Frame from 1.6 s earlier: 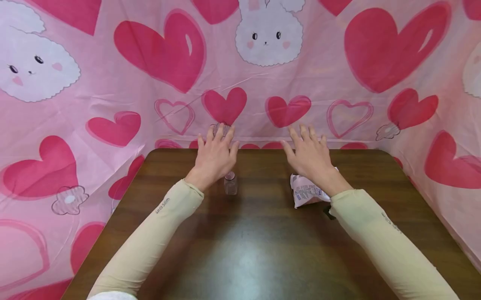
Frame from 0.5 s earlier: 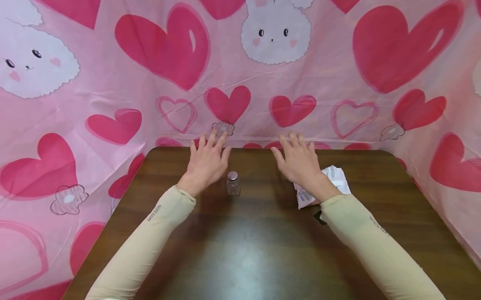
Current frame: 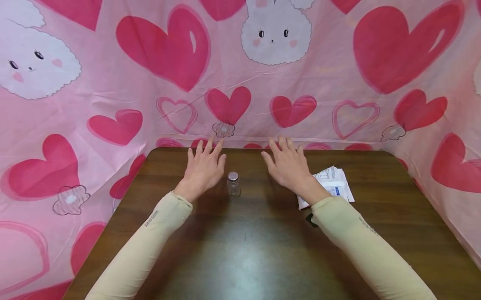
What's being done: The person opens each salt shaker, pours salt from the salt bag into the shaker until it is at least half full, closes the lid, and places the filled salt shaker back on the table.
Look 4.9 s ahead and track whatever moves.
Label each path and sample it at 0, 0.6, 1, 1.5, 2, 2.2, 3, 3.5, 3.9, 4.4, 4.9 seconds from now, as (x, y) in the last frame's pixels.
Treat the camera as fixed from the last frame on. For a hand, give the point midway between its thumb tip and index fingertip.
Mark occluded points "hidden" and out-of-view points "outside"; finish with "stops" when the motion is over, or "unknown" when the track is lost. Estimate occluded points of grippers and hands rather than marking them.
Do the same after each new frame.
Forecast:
left hand: (224, 147) (220, 155) (220, 160) (225, 171) (228, 174) (229, 174) (236, 184) stops
right hand: (266, 148) (253, 151) (247, 156) (241, 159) (238, 164) (237, 166) (233, 174) (229, 178) stops

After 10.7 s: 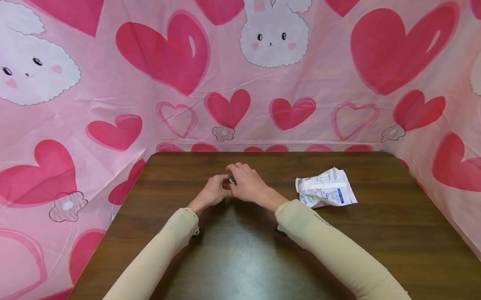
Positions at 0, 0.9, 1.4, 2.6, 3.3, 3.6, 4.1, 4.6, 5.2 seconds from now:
silver metal shaker lid: (232, 179) (231, 180) (232, 179) (238, 180) (246, 182) (249, 184) (254, 187) (260, 190) (266, 194)
right hand: (228, 180) (228, 182) (229, 180) (235, 183) (241, 182) (245, 184) (249, 187) (255, 190) (260, 194)

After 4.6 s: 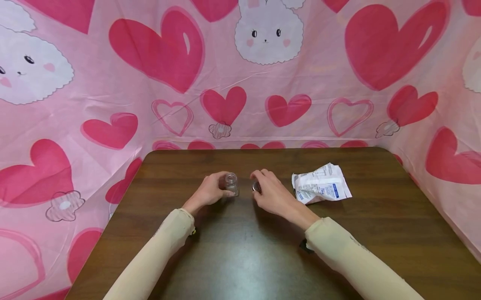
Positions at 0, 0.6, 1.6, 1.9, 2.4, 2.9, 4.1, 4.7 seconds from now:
silver metal shaker lid: (256, 187) (262, 191) (277, 199) (284, 203) (294, 209) (306, 215) (320, 228) (323, 231)
left hand: (233, 186) (227, 186) (229, 185) (229, 185) (226, 186) (224, 188) (223, 198) (237, 208)
right hand: (252, 187) (257, 191) (273, 199) (279, 204) (291, 211) (302, 220) (316, 232) (319, 236)

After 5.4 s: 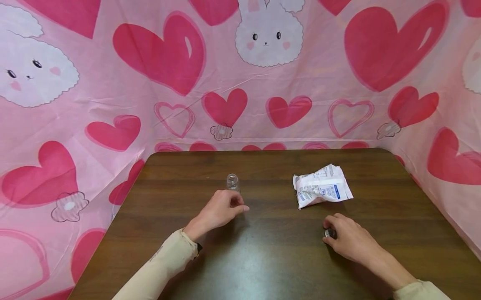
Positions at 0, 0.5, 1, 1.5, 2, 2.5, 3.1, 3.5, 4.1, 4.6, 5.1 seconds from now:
left hand: (245, 210) (252, 211) (259, 214) (270, 213) (286, 210) (292, 207) (301, 206) (302, 207) (303, 205) (302, 205) (301, 218)
right hand: (325, 239) (330, 237) (331, 228) (347, 205) (349, 194) (345, 190) (341, 188) (340, 186) (341, 184) (341, 183) (334, 182)

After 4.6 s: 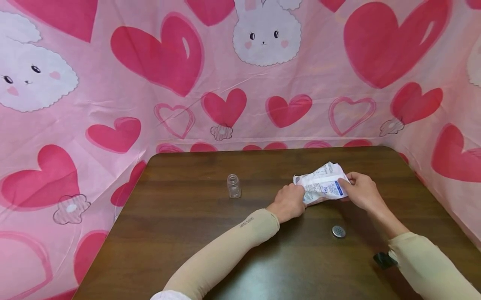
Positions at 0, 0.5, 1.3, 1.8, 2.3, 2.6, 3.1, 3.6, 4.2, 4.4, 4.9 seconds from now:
white and blue salt bag: (321, 183) (315, 189) (310, 195) (307, 197) (307, 198) (306, 198) (302, 196) (300, 193) (301, 184) (300, 180) (299, 176)
left hand: (303, 205) (302, 218) (319, 170) (323, 176) (319, 177) (317, 177) (311, 176) (306, 175) (302, 166) (301, 162) (300, 156)
right hand: (343, 182) (336, 181) (326, 183) (322, 181) (319, 198) (309, 212) (299, 212) (300, 211) (303, 203) (300, 204) (285, 198)

